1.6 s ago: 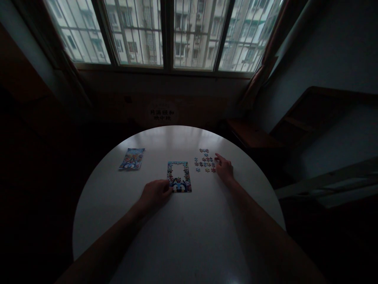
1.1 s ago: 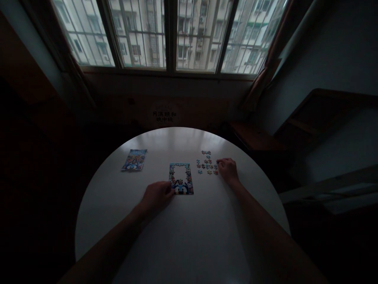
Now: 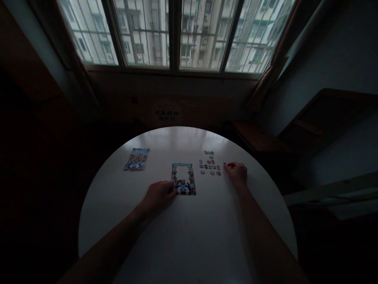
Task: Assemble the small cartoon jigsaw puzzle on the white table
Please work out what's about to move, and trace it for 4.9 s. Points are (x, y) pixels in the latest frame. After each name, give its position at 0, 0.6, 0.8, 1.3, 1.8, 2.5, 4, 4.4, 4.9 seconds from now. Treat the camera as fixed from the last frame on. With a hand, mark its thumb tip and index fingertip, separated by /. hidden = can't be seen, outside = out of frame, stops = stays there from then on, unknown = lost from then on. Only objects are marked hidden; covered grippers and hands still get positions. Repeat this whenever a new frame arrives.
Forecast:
small jigsaw piece: (225, 164) (223, 164) (225, 161) (191, 171) (186, 178) (187, 178) (190, 173) (187, 179) (188, 177)
right hand: (225, 164)/(227, 166) (225, 166)/(226, 165) (225, 163)/(225, 161) (193, 172)/(192, 171) (188, 178)/(186, 178) (189, 181)/(187, 181) (191, 176)/(188, 175) (190, 181)/(186, 181) (192, 178)/(187, 178)

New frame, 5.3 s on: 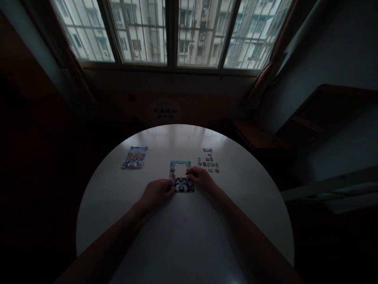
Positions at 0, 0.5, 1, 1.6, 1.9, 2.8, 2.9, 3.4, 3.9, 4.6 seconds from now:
left hand: (174, 189)/(169, 192) (173, 189)/(170, 192) (174, 188)/(169, 192) (174, 189)/(169, 192) (173, 189)/(169, 192) (174, 189)/(170, 192) (174, 188)/(170, 192) (174, 188)/(169, 192) (173, 189)/(169, 193) (174, 178)/(168, 189)

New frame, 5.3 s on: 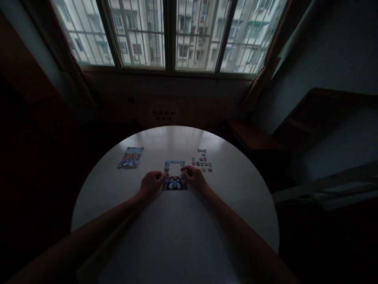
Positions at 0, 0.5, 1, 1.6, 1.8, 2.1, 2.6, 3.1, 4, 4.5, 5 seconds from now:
left hand: (165, 174)/(158, 183) (164, 173)/(156, 180) (167, 176)/(158, 184) (165, 177)/(156, 184) (165, 176)/(159, 184) (165, 177)/(160, 185) (167, 184)/(165, 170) stops

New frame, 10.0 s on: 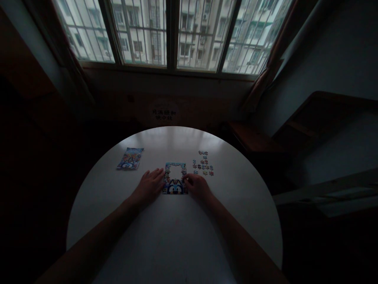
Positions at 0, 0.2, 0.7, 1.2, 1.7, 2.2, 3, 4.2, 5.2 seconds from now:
small jigsaw piece: (211, 173) (211, 173) (211, 173) (211, 173) (211, 173) (211, 173) (204, 169) (189, 175) (171, 174)
right hand: (186, 181)/(182, 180) (186, 181)/(183, 180) (186, 181)/(182, 180) (186, 181)/(182, 180) (207, 170)/(204, 167) (211, 173)/(213, 173) (204, 170)/(203, 169) (190, 176)/(190, 174) (173, 173)/(171, 173)

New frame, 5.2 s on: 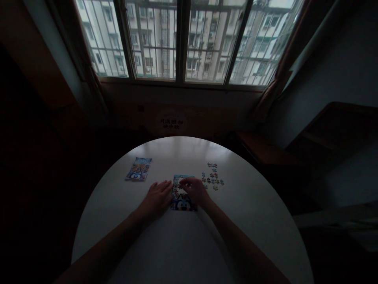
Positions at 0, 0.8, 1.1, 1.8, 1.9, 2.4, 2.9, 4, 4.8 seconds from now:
left hand: (171, 197)/(174, 185) (171, 197)/(174, 185) (171, 198)/(174, 185) (170, 197)/(174, 186) (171, 197)/(174, 185) (171, 197)/(176, 185) (171, 198)/(175, 188) (176, 201)/(180, 192) (172, 197)/(165, 205)
right hand: (181, 186)/(178, 185) (180, 190)/(178, 189) (178, 191)/(177, 188) (178, 192)/(178, 191) (179, 191)/(179, 191) (187, 184)/(184, 184) (193, 195)/(190, 195) (193, 199)/(189, 196) (192, 199)/(189, 197)

